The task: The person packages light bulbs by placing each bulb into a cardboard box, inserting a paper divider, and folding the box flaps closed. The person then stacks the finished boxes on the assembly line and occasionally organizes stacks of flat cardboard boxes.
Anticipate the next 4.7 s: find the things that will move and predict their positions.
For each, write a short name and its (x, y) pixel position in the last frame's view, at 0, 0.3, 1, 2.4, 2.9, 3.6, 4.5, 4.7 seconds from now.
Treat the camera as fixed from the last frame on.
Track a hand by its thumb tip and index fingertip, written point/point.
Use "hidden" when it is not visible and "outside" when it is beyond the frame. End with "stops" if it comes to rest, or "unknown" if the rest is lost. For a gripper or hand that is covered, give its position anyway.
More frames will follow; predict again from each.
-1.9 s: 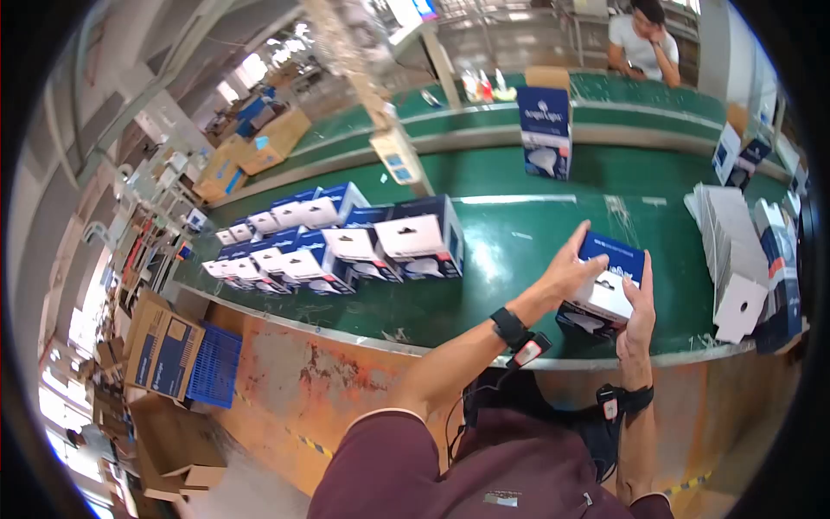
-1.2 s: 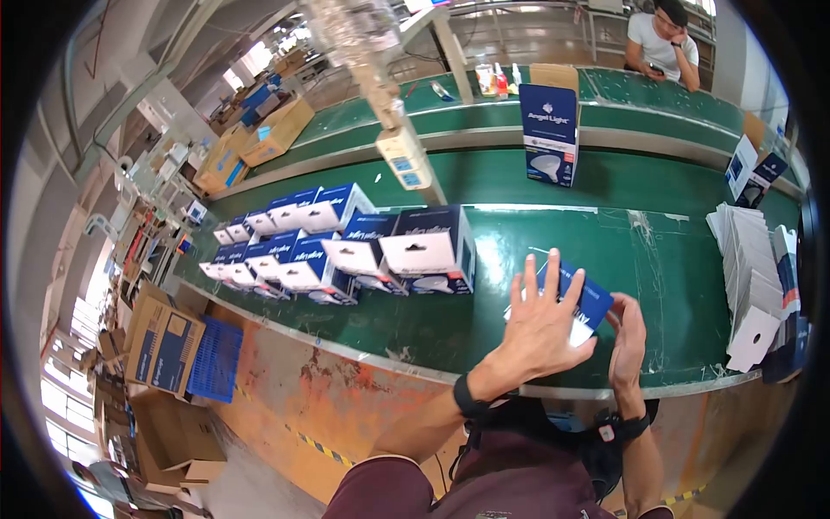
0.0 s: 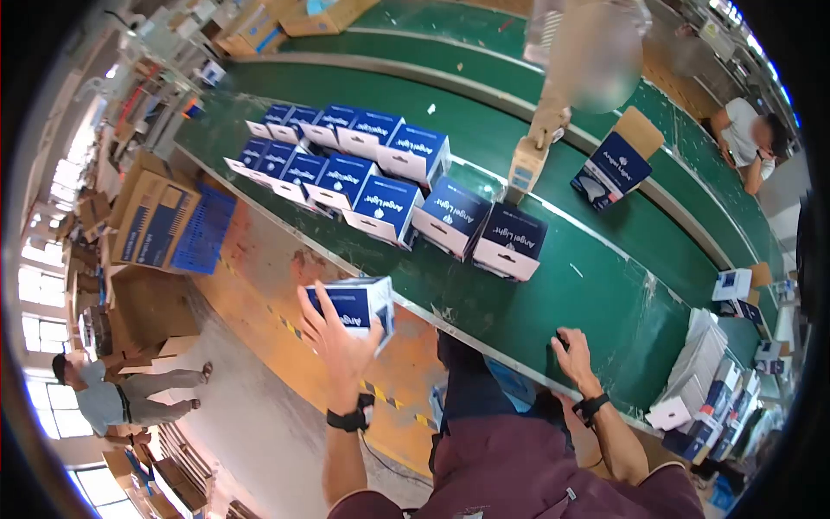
blue and white light bulb box: (353, 311) (403, 293) (435, 257) (429, 264) stops
blue and white light bulb box: (615, 165) (615, 165) (615, 165) (603, 320) (589, 289) (584, 294) (582, 291) (582, 286)
left hand: (372, 320)/(318, 284) (416, 312)/(399, 250) (455, 272)/(431, 219) (636, 319)/(629, 298) (659, 331)/(649, 334) (641, 312)/(632, 324) (639, 320)/(632, 325) (634, 316)/(620, 319)
right hand: (554, 342)/(560, 333) (544, 303)/(557, 292) (543, 248)/(555, 221) (629, 370)/(636, 354) (649, 344)/(661, 335) (644, 331)/(658, 327) (625, 345)/(664, 320) (623, 338)/(665, 312)

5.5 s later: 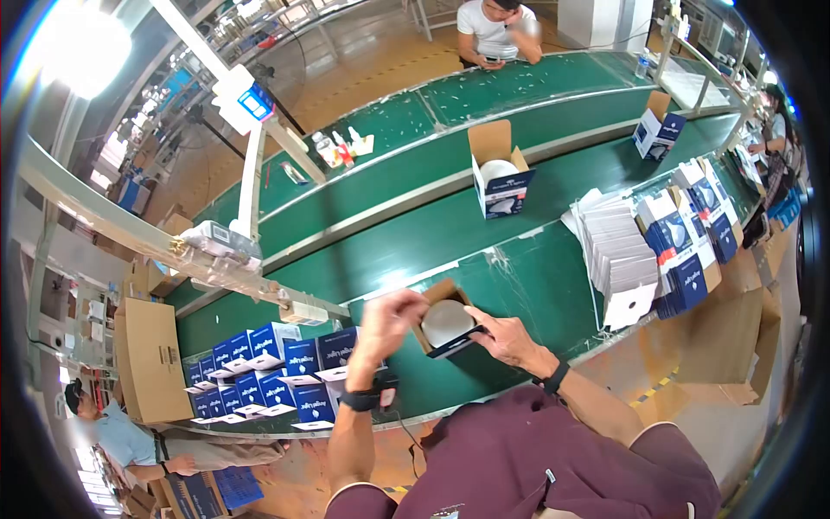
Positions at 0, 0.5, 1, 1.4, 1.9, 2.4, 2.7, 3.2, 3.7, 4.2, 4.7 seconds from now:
blue and white light bulb box: (445, 322) (456, 323) (459, 320) (466, 320) (459, 328) (458, 327) (452, 336) (455, 335) (451, 332) (453, 332) (449, 359)
left hand: (419, 308)/(422, 304) (457, 354)/(445, 324) (464, 363)/(465, 350) (470, 364)/(466, 357) (455, 365)/(452, 362) (460, 362)/(469, 336) (453, 364)/(461, 341) (444, 369)/(432, 346) (448, 354)/(432, 336) (443, 327)/(416, 322) (432, 345)/(406, 334)
right hand: (474, 336)/(470, 306) (471, 361)/(473, 322) (484, 350)/(473, 339) (488, 346)/(481, 342) (482, 328)/(479, 307) (479, 283)/(473, 277) (462, 360)/(437, 326) (465, 357)/(452, 346) (470, 358)/(471, 333) (461, 334)/(471, 308) (458, 362)/(457, 347)

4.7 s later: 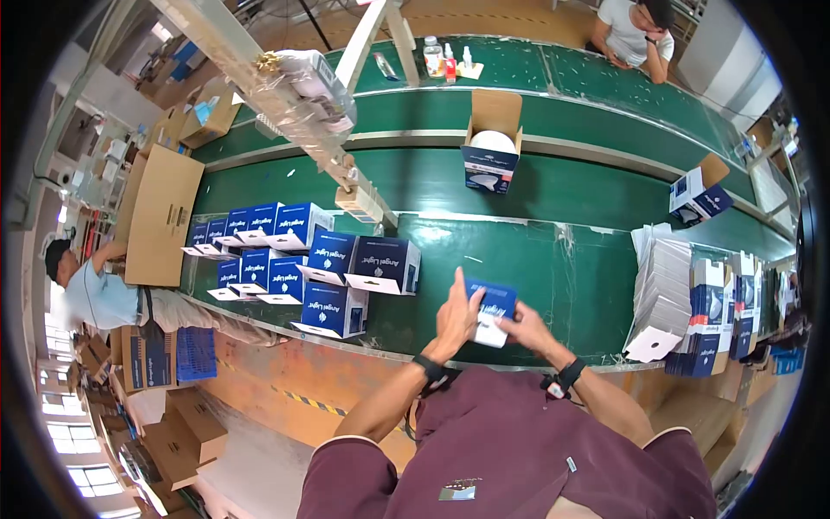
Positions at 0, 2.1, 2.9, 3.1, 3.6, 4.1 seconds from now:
blue and white light bulb box: (492, 152) (542, 258) (523, 258) (510, 264) (519, 276) (508, 269)
left hand: (480, 291)/(456, 268) (581, 358)/(576, 351) (604, 382)/(599, 376) (577, 337)/(572, 332) (515, 220)/(515, 190) (536, 329)/(538, 299)
right hand: (497, 320)/(499, 303) (562, 351)/(568, 332) (548, 325)/(572, 299) (542, 325)/(573, 292) (563, 312)/(582, 286) (531, 335)/(549, 310)

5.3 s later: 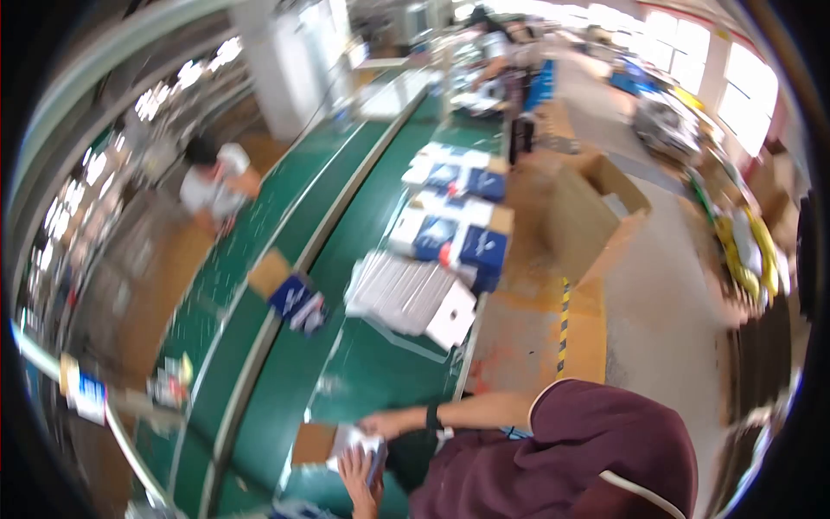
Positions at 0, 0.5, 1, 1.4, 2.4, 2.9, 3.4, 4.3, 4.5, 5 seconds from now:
blue and white light bulb box: (349, 452) (329, 471) (327, 472) (322, 467) (319, 474) outside outside outside outside outside
left hand: (379, 468)/(370, 452) (380, 469)/(361, 453) (371, 481)/(343, 475) (372, 478)/(351, 469) (339, 446)/(315, 442) outside outside outside outside outside
right hand: (359, 435)/(361, 426) (365, 469)/(338, 463) (365, 472)/(356, 470) (381, 464)/(360, 458) (358, 449)/(346, 435) outside/(349, 509) outside outside outside (300, 479)/(291, 468)

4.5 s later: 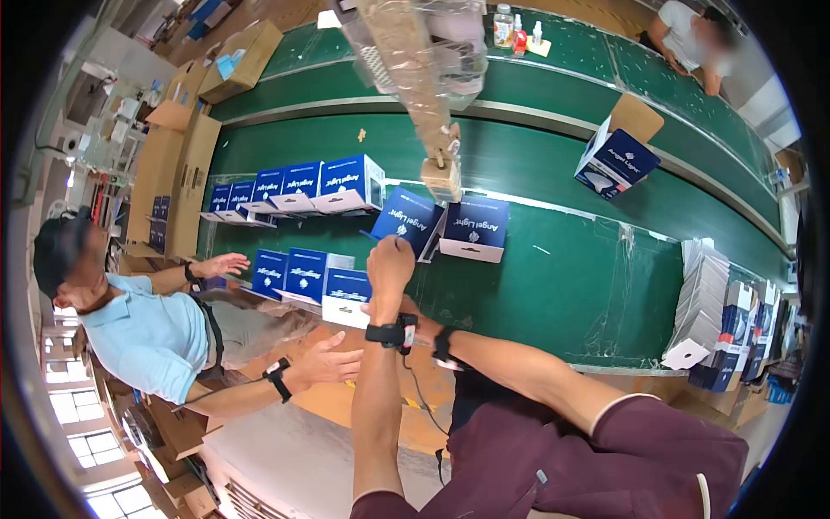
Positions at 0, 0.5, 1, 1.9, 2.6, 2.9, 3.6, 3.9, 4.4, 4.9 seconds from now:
blue and white light bulb box: (309, 278) (290, 269) (290, 269) hidden hidden hidden hidden hidden hidden hidden
blue and white light bulb box: (349, 297) (337, 279) (337, 279) hidden hidden hidden hidden hidden hidden hidden
blue and white light bulb box: (617, 153) (617, 153) (570, 207) (585, 259) (565, 260) (568, 263) (566, 268) (577, 281) (581, 277) (587, 272)
left hand: (399, 240)/(393, 236) (491, 308)/(488, 298) (599, 250)/(580, 207) (637, 285)/(633, 276) (631, 289)/(626, 299) (629, 299)/(627, 303) (620, 313)/(615, 307) (636, 281)/(640, 277) (606, 326)/(622, 289) (595, 330)/(593, 318)
right hand: (373, 317)/(375, 307) (575, 253)/(582, 237) (659, 233)/(653, 228) (636, 333)/(639, 322) (635, 309)/(649, 297) (633, 313)/(649, 299) (629, 322)/(661, 288) (644, 312)/(650, 292) (622, 316)/(631, 292) (615, 328)/(616, 324)

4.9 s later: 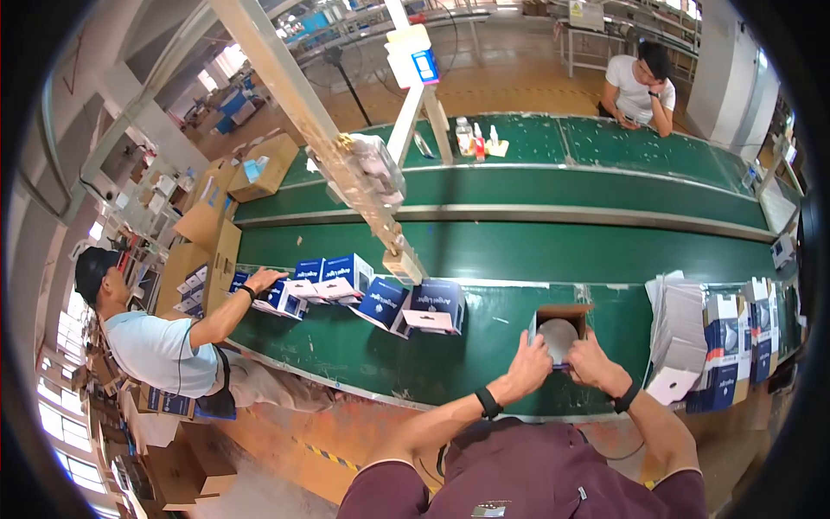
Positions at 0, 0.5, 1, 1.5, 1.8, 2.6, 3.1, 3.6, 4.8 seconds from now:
blue and white light bulb box: (559, 337) (561, 342) (555, 345) (555, 344) (553, 348) (544, 351) (543, 349) (543, 346) (356, 364)
left hand: (546, 373)/(542, 363) (539, 372)/(541, 367) (542, 375)/(565, 356) (538, 375)/(555, 352) (533, 373)/(552, 357) (528, 375)/(535, 356) (530, 359)/(521, 340) (535, 331)/(522, 312) (363, 367)/(326, 348)
right hand: (569, 371)/(569, 367) (587, 340)/(593, 321) (583, 331)/(575, 326) (564, 366)/(551, 336) (556, 370)/(548, 336) (568, 387)/(564, 366) (555, 361)/(571, 337) (553, 353)/(566, 337) (429, 354)/(430, 352)

